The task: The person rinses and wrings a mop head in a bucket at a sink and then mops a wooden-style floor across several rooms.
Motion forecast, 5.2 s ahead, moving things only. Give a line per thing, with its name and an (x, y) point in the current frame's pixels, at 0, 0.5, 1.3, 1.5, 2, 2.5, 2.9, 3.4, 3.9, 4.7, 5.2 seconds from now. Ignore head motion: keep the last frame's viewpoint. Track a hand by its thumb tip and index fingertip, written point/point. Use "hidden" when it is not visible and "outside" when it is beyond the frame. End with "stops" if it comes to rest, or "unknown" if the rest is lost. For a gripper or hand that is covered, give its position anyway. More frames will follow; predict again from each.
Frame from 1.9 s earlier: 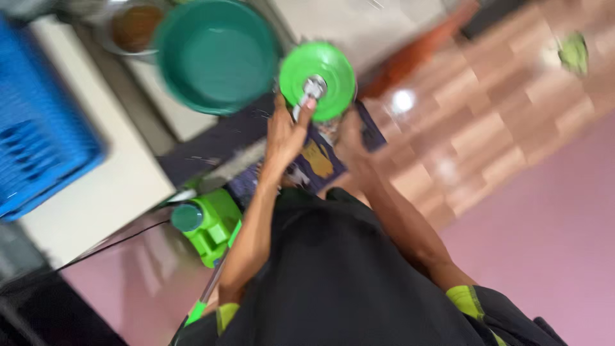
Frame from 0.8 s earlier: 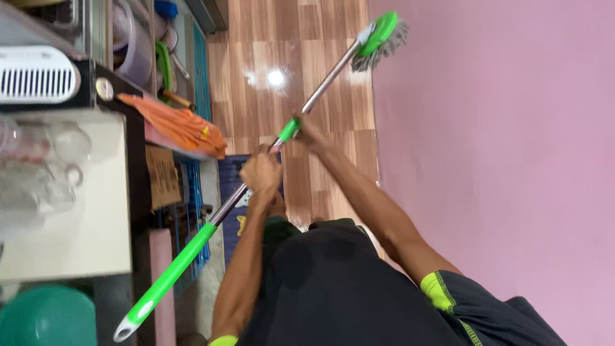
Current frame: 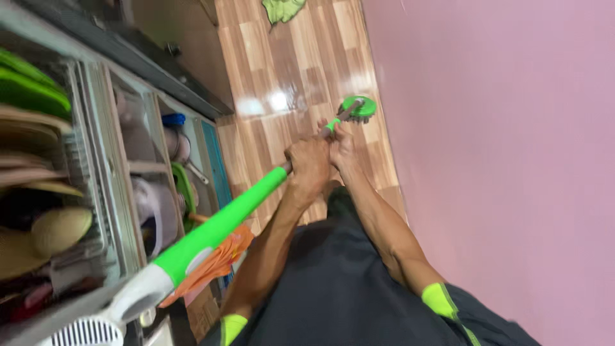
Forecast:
green spin mop: (306, 154) outside outside outside outside outside outside outside outside outside outside
left hand: (317, 150)/(312, 144) outside outside outside outside outside outside outside outside outside outside
right hand: (334, 119)/(321, 116) outside/(284, 1) outside outside outside outside outside outside outside outside outside

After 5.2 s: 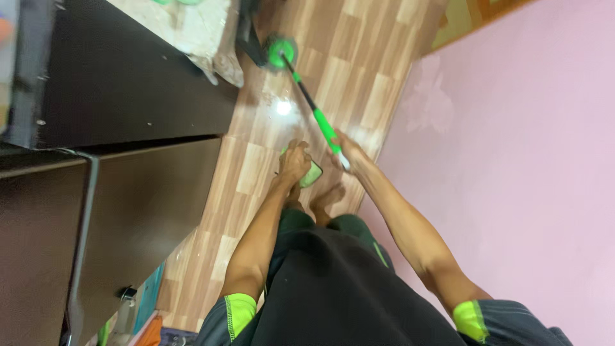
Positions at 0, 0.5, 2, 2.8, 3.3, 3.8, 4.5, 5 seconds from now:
green spin mop: (307, 95) (317, 89) (304, 17) outside (333, 16) (328, 24) (343, 21) outside
left hand: (309, 155)/(308, 143) (302, 122)/(303, 117) (360, 50)/(357, 51) (365, 60)/(361, 60) (363, 47)/(347, 49) (338, 73)/(336, 76) (347, 47)/(352, 52) (349, 43)/(354, 41)
right hand: (335, 136)/(329, 128) (353, 135)/(352, 126) (345, 24)/(345, 32) (352, 23)/(336, 12) (381, 32)/(361, 32) (370, 62)/(360, 54) (388, 46)/(378, 40) outside

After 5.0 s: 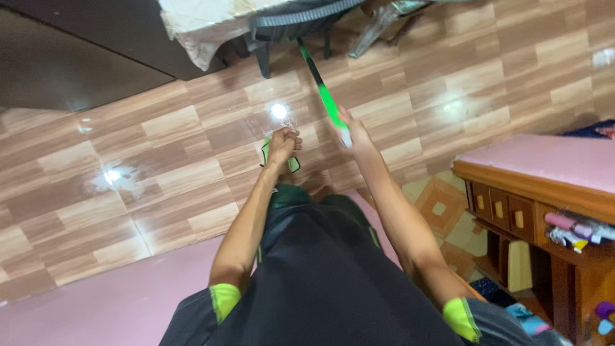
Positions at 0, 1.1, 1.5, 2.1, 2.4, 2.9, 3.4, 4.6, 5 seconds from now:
green spin mop: (315, 73) (371, 93) (358, 110) (317, 119) (301, 113) (323, 152) (268, 143) (225, 170) (141, 210)
left hand: (293, 132)/(298, 134) (376, 114)/(375, 112) (370, 136)/(371, 136) (350, 159)/(354, 158) (342, 160)/(345, 157) (336, 167)/(340, 164) (325, 174)/(323, 168) (286, 173)/(287, 167) (235, 207)/(238, 200)
right hand: (341, 107)/(337, 107) (380, 106)/(375, 107) (386, 121)/(380, 141) (355, 127)/(349, 139) (338, 113)/(331, 131) (370, 152)/(370, 164) (305, 148)/(313, 154) (273, 153)/(250, 142) (187, 191)/(168, 182)

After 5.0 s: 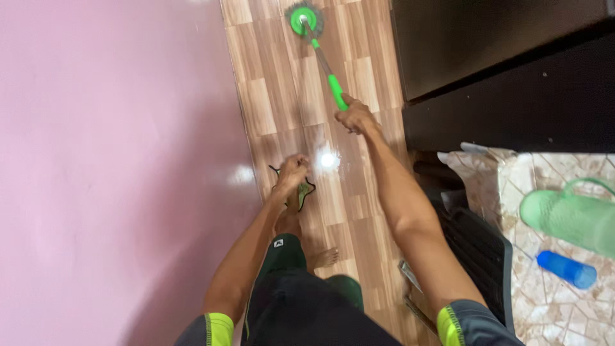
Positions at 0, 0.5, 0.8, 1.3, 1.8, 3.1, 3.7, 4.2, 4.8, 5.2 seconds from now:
green spin mop: (324, 62) (316, 167) (304, 151) (271, 91) (241, 8) outside outside outside outside (314, 51)
left hand: (305, 160)/(310, 163) (325, 180)/(321, 182) (319, 188)/(319, 193) (264, 134)/(267, 138) (256, 35)/(249, 38) (279, 43)/(272, 34) (290, 2)/(283, 4) (270, 25)/(262, 20) (311, 45)/(305, 35) (263, 52)/(264, 55)
right hand: (337, 117)/(345, 96) (334, 235)/(341, 204) (329, 194)/(327, 185) (294, 137)/(290, 148) (263, 56)/(260, 63) (276, 54)/(269, 38) (289, 26)/(275, 11) (270, 49)/(263, 38) (295, 64)/(298, 35) (259, 89)/(259, 75)

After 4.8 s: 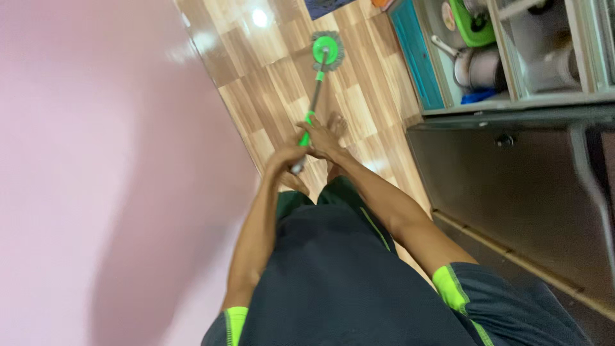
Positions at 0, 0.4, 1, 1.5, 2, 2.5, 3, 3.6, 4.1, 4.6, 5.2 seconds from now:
green spin mop: (315, 96) (320, 158) (414, 138) (381, 173) (379, 172) (336, 282) (323, 183) (318, 260) (312, 276) (277, 189) (331, 262)
left hand: (314, 149)/(306, 134) (285, 194)/(283, 184) (401, 186)/(391, 167) (383, 229)/(371, 211) (371, 228)/(366, 214) (357, 345)/(344, 325) (340, 219)/(329, 207) (338, 306)/(324, 293) (331, 312)/(321, 300) (290, 223)/(289, 214) (327, 302)/(320, 284)
right hand: (301, 151)/(297, 126) (279, 196)/(276, 181) (378, 179)/(374, 165) (361, 216)/(353, 209) (370, 212)/(364, 199) (347, 313)/(331, 299) (370, 243)/(365, 226) (353, 274)/(346, 261) (364, 294)/(357, 286) (377, 250)/(372, 238) (356, 284)/(349, 272)

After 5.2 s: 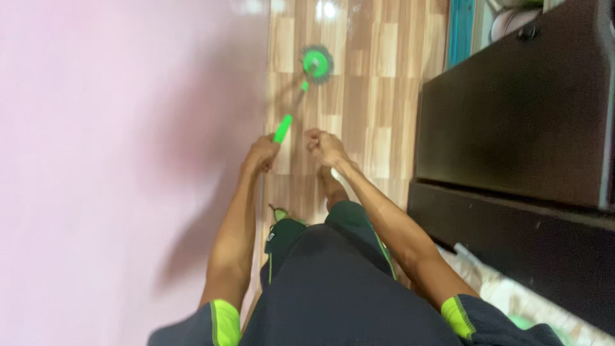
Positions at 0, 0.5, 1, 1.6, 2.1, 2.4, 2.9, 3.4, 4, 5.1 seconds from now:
green spin mop: (297, 103) (282, 50) (344, 43) (359, 75) (278, 66) (356, 123) (301, 155) (288, 170) (276, 206) (273, 281)
left hand: (273, 143)/(274, 132) (236, 43)/(231, 42) (324, 40)/(331, 37) (310, 108)/(316, 104) (230, 59)/(229, 53) (310, 132)/(308, 127) (259, 171)/(254, 165) (255, 197)/(253, 193) (244, 256)/(243, 229) (264, 316)/(267, 310)
right hand: (311, 142)/(310, 132) (239, 70)/(238, 59) (309, 67)/(316, 49) (311, 105)/(314, 97) (229, 76)/(229, 72) (304, 135)/(312, 128) (258, 174)/(257, 167) (255, 192)/(253, 181) (246, 243)/(242, 239) (292, 327)/(296, 301)

